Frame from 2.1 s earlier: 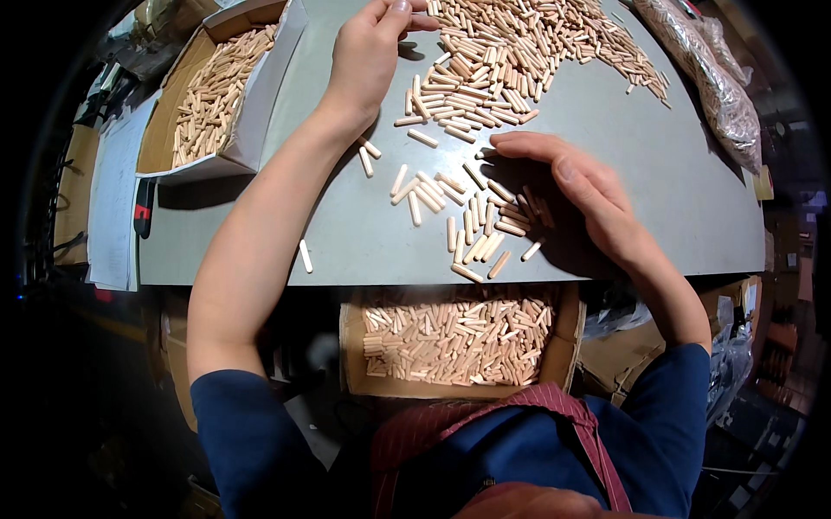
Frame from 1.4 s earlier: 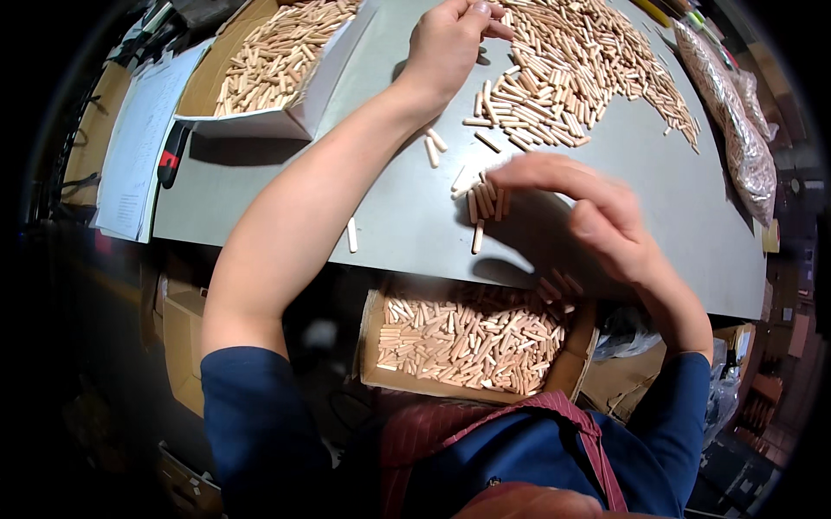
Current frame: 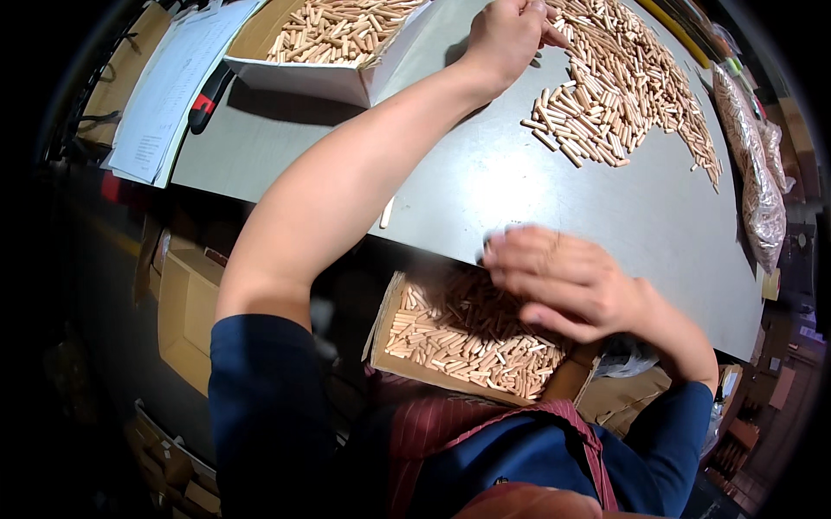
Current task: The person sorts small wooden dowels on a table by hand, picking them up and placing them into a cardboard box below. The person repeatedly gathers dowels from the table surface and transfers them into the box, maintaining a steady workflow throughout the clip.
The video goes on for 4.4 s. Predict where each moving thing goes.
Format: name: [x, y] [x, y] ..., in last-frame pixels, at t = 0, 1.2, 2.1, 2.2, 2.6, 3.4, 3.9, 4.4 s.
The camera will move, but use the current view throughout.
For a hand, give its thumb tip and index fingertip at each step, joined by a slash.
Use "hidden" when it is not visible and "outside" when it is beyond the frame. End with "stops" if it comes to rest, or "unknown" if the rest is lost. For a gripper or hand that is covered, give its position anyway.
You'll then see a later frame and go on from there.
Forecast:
single wooden dowel: [387, 213] [472, 231] hidden hidden hidden hidden hidden hidden
second bunch of wooden dowels: hidden [573, 137] [573, 137] [580, 143] [577, 210] [587, 159] [615, 175] [615, 175]
left hand: outside/[546, 27] [577, 81]/[579, 72] [583, 104]/[589, 104] [588, 123]/[598, 114] [601, 175]/[615, 184] [594, 84]/[592, 85] [593, 98]/[586, 84] [578, 104]/[583, 83]
right hand: [522, 312]/[498, 266] [509, 283]/[487, 253] [535, 292]/[533, 273] [530, 318]/[530, 305] [581, 303]/[573, 304] [555, 252]/[581, 161] [674, 136]/[665, 115] [647, 140]/[656, 115]

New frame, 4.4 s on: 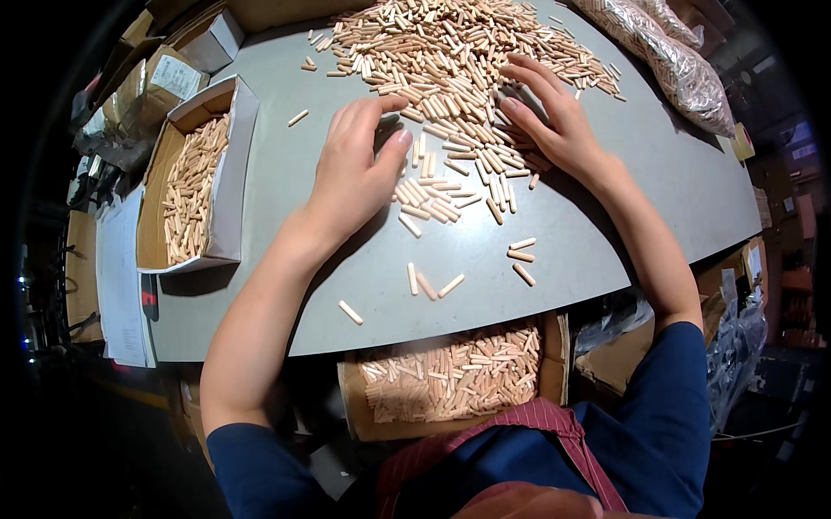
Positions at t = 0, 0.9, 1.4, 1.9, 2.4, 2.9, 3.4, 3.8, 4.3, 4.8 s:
left hand: [403, 133]/[401, 105] [345, 99]/[342, 96] [258, 96]/[247, 77] [371, 133]/[378, 119] [364, 134]/[369, 129] [394, 135]/[392, 104] [404, 145]/[411, 108] [433, 162]/[446, 111] [427, 168]/[406, 99] [436, 183]/[424, 114]
right hand: [505, 107]/[502, 74] [488, 125]/[485, 109] [507, 142]/[502, 132] [536, 137]/[527, 130] [531, 206]/[532, 200] [503, 132]/[489, 102] [480, 152]/[453, 127] [499, 114]/[479, 89] [480, 141]/[460, 105] [490, 148]/[464, 123]

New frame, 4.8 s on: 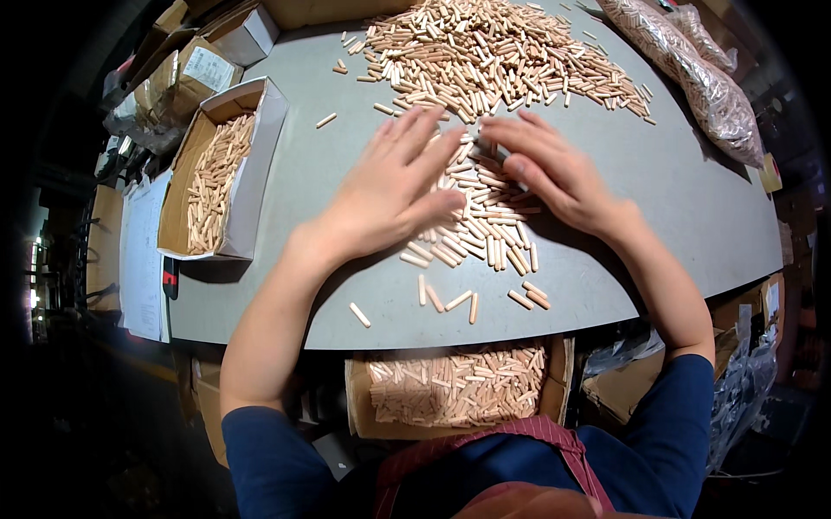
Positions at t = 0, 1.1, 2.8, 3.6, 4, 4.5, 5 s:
second bunch of wooden dowels: [480, 208] [455, 212] [484, 219] [477, 214] [482, 224] [489, 219] [489, 219]
left hand: [455, 197]/[449, 126] [428, 158]/[420, 109] [462, 197]/[454, 123] [434, 152]/[440, 123] [445, 207]/[454, 187] [443, 206]/[448, 197] [213, 127]/[197, 129]
right hand: [511, 166]/[487, 138] [497, 231]/[468, 155] [522, 149]/[507, 110] [540, 121]/[499, 118] [512, 186]/[491, 171] [526, 162]/[510, 150] [538, 161]/[526, 126]

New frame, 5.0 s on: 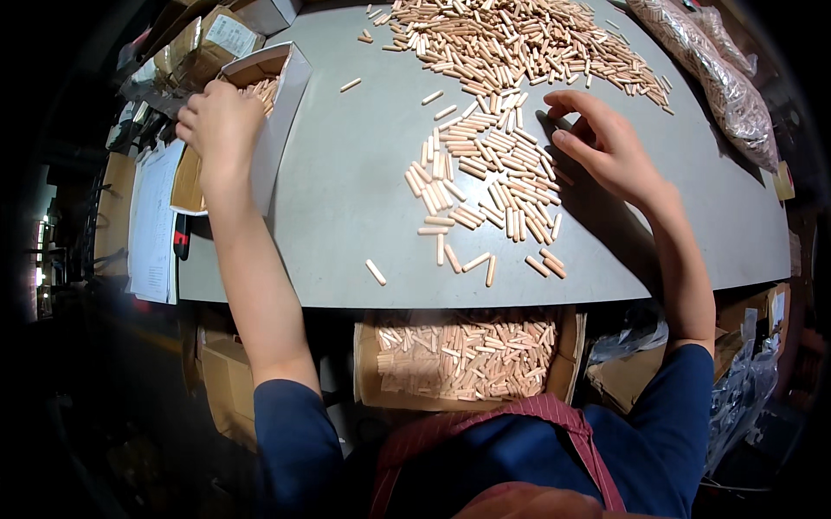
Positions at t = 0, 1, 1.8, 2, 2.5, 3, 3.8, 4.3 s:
second bunch of wooden dowels: [488, 179] [480, 200] [477, 201] [477, 202] [460, 185] [460, 185] [466, 178] [465, 209]
left hand: [235, 90]/[218, 91] [383, 91]/[380, 88] [388, 94]/[386, 89] [392, 92]/[389, 85] [395, 91]/[396, 86] [393, 212]/[378, 148] [459, 199]/[434, 119] [379, 139]/[409, 127]
right hand: [559, 136]/[549, 103] [565, 240]/[549, 235] [551, 201]/[526, 195] [549, 214]/[522, 206] [541, 185]/[521, 179] [557, 121]/[539, 97] [528, 150]/[521, 89] [531, 167]/[498, 116]

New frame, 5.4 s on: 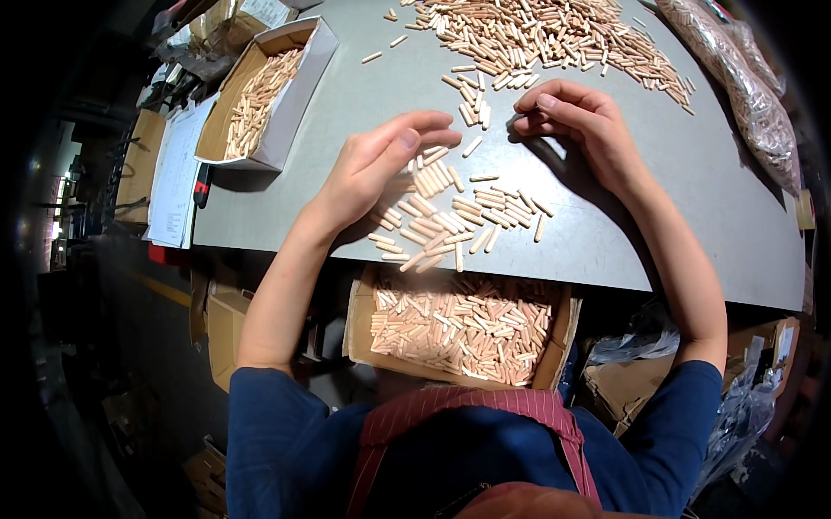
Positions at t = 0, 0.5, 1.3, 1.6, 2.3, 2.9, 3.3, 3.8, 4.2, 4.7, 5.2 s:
second bunch of wooden dowels: [448, 210] [462, 237] [536, 245] hidden hidden hidden hidden hidden hidden hidden hidden
third bunch of wooden dowels: hidden hidden hidden hidden [465, 50] [490, 60] [500, 90] [500, 105] [483, 97] [477, 58] [477, 58]
left hand: [417, 131]/[444, 125] [432, 221]/[458, 183] [549, 225]/[580, 200] [516, 317]/[537, 315] [405, 7]/[361, 6] [471, 24]/[472, 7] [480, 76]/[489, 47] [477, 100]/[488, 63] [461, 82]/[475, 54] [474, 112]/[462, 102] [488, 110]/[480, 101]
right hand: [542, 98]/[524, 106] [541, 98]/[526, 111] [555, 76]/[540, 85] [556, 86]/[543, 95] [585, 65]/[571, 55] [565, 70]/[551, 70] [562, 76]/[549, 74] [546, 126]/[534, 113] [550, 141]/[537, 125] [551, 138]/[542, 123] [534, 133]/[534, 117]

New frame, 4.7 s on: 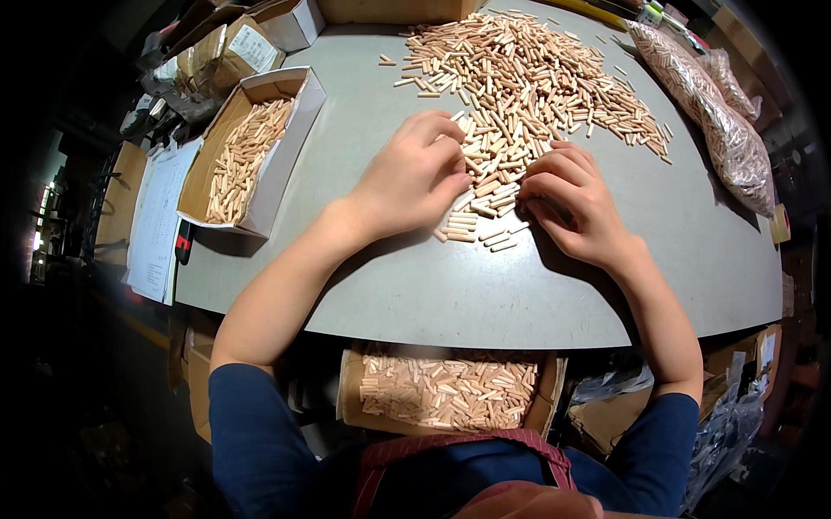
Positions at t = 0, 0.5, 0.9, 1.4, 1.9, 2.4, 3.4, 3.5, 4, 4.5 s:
single wooden dowel: hidden hidden [509, 202] [507, 206] [500, 234] [497, 242] [505, 210] [504, 209] hidden hidden
left hand: [464, 182]/[452, 170] [481, 184]/[474, 175] [489, 195]/[487, 191] [489, 202]/[487, 196] [486, 234]/[484, 233] [483, 249]/[479, 247] [489, 212]/[489, 217] [487, 205]/[486, 217] [216, 78]/[219, 78] [430, 170]/[428, 162]
right hand: [538, 206]/[531, 193] [525, 207]/[526, 190] [522, 210]/[521, 210] [520, 216]/[516, 208] [511, 233]/[515, 227] [507, 247]/[511, 240] [515, 213]/[512, 207] [516, 210]/[513, 203] [509, 196]/[506, 163] [529, 181]/[516, 154]

